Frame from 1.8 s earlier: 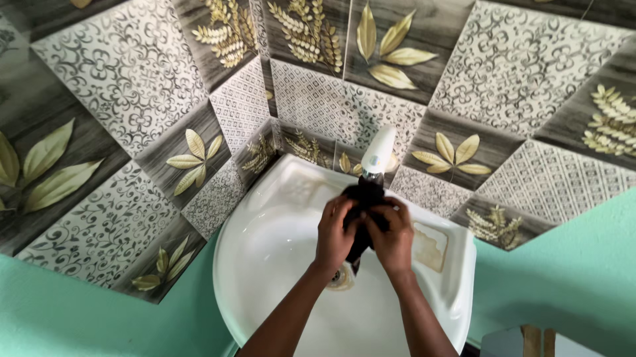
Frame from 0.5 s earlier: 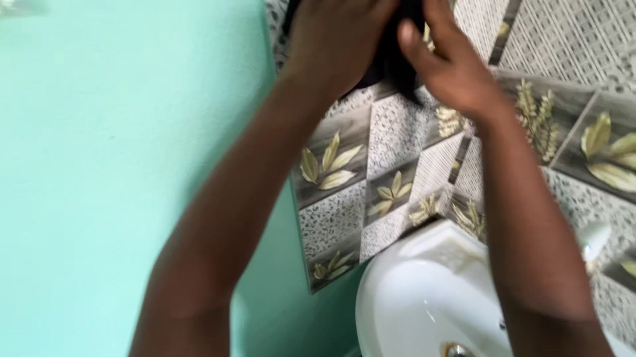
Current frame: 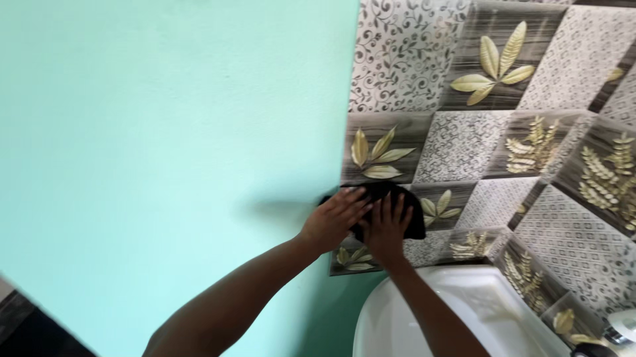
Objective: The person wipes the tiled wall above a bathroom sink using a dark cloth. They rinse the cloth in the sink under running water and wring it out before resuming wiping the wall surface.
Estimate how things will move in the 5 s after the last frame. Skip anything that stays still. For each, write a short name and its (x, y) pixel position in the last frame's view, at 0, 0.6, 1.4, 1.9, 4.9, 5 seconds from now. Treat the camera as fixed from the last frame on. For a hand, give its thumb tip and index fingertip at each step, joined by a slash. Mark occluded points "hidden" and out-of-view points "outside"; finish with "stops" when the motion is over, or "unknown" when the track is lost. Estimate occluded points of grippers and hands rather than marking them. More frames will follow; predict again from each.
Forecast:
black cloth: (383, 203) outside (382, 184) (489, 15) outside outside
left hand: (355, 225)/(371, 197) (392, 6)/outside (367, 203)/(379, 175) outside outside outside
right hand: (364, 215)/(381, 192) outside (377, 193)/(388, 168) outside unknown

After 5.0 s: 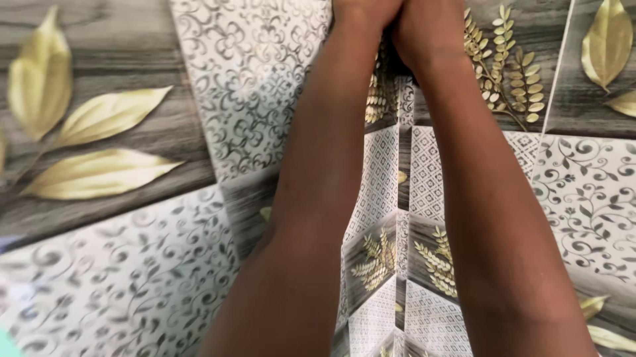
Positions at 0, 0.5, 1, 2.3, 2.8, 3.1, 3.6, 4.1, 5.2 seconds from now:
black cloth: (396, 55) (374, 86) (240, 87) (378, 277) (223, 228) (233, 304) (364, 255) (381, 313) (233, 287)
left hand: (399, 21)/outside (377, 63)/(388, 29) unknown

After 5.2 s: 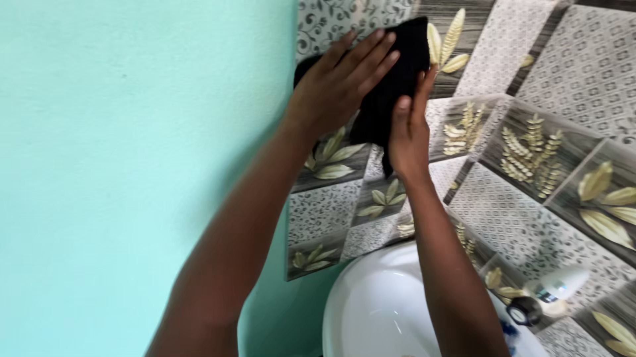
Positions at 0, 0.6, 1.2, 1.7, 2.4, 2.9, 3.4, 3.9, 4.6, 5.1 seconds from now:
black cloth: (378, 89) (350, 233) (453, 142) (440, 214) (358, 250) (333, 253) (347, 241) (340, 260) (409, 239) (426, 232)
left hand: (367, 83)/(392, 50) (330, 253)/(341, 236) (440, 158)/(463, 133) (414, 233)/(437, 219) (367, 257)/(376, 240) (340, 243)/(348, 226) (326, 259)/(340, 243) (329, 276)/(339, 259) (400, 264)/(403, 235) (425, 248)/(426, 247)
right hand: (391, 105)/(422, 71) (343, 248)/(358, 225) (458, 141)/(477, 123) (435, 226)/(431, 219) (379, 242)/(377, 245) (350, 225)/(350, 223) (333, 248)/(347, 234) (340, 265)/(350, 256) (420, 241)/(431, 231) (430, 235)/(434, 229)

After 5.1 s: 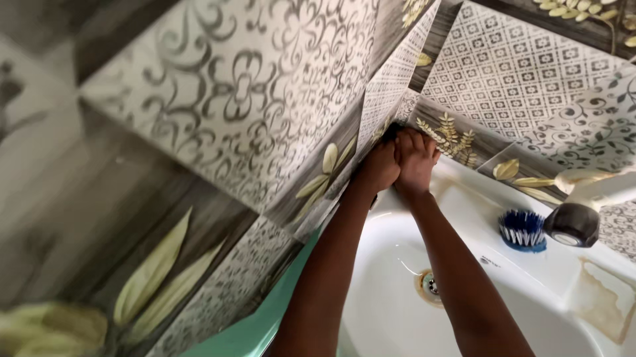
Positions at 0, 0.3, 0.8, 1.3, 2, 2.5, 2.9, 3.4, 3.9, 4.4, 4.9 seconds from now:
black cloth: (390, 139) (368, 171) (363, 206) (406, 167) (352, 206) (330, 267) (313, 282) (334, 327) outside outside (580, 309)
left hand: (394, 158)/(394, 154) (373, 192)/(370, 175) (375, 229)/(369, 200) (398, 196)/(397, 169) (326, 221)/(325, 206) (322, 261)/(320, 250) (315, 273)/(314, 245) (316, 356)/(328, 290) outside outside (590, 352)/(567, 307)
right hand: (396, 144)/(398, 134) (377, 174)/(376, 164) (391, 204)/(385, 185) (401, 182)/(402, 157) (327, 214)/(337, 189) (295, 286)/(296, 256) (283, 323)/(284, 279) outside/(350, 299) outside outside (593, 324)/(599, 300)

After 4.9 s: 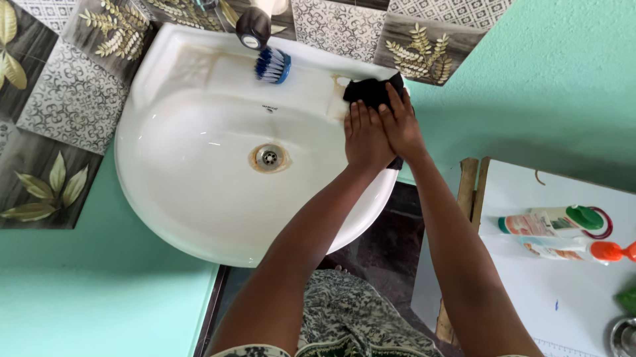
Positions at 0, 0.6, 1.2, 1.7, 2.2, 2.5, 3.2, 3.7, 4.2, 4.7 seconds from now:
black cloth: (376, 101) (380, 112) (350, 201) (342, 97) (305, 92) (311, 127) (208, 71) (242, 70) (232, 77) (184, 109)
left hand: (393, 133)/(367, 105) (396, 143)/(375, 110) (349, 186)/(353, 177) (335, 131)/(341, 90) (297, 121)/(295, 90) (304, 137)/(311, 124) (209, 85)/(208, 64) (250, 80)/(252, 64) (231, 84)/(233, 71) (188, 122)/(185, 101)
right hand: (384, 107)/(391, 86) (386, 122)/(395, 103) (357, 175)/(358, 159) (344, 108)/(356, 88) (305, 105)/(310, 88) (321, 139)/(327, 135) (210, 85)/(212, 64) (252, 82)/(260, 64) (243, 93)/(250, 73) (191, 140)/(194, 111)

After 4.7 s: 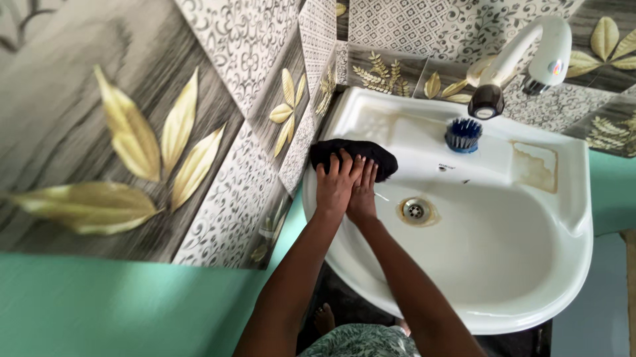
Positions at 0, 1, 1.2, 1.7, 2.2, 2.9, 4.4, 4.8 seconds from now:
black cloth: (353, 159) (440, 278) (420, 242) (375, 218) (375, 218) (375, 218) (375, 218) (396, 232)
left hand: (351, 170)/(357, 152) (440, 293)/(425, 275) (417, 252)/(406, 238) (436, 208)/(433, 200) (446, 191)/(452, 186) (451, 189)/(448, 192) (508, 214)/(511, 209) (377, 255)/(377, 229)
right hand: (341, 186)/(352, 159) (456, 287)/(445, 275) (466, 223)/(463, 219) (459, 189)/(455, 190) (476, 198)/(471, 198) (461, 197)/(455, 193) (557, 240)/(554, 232) (389, 264)/(383, 236)

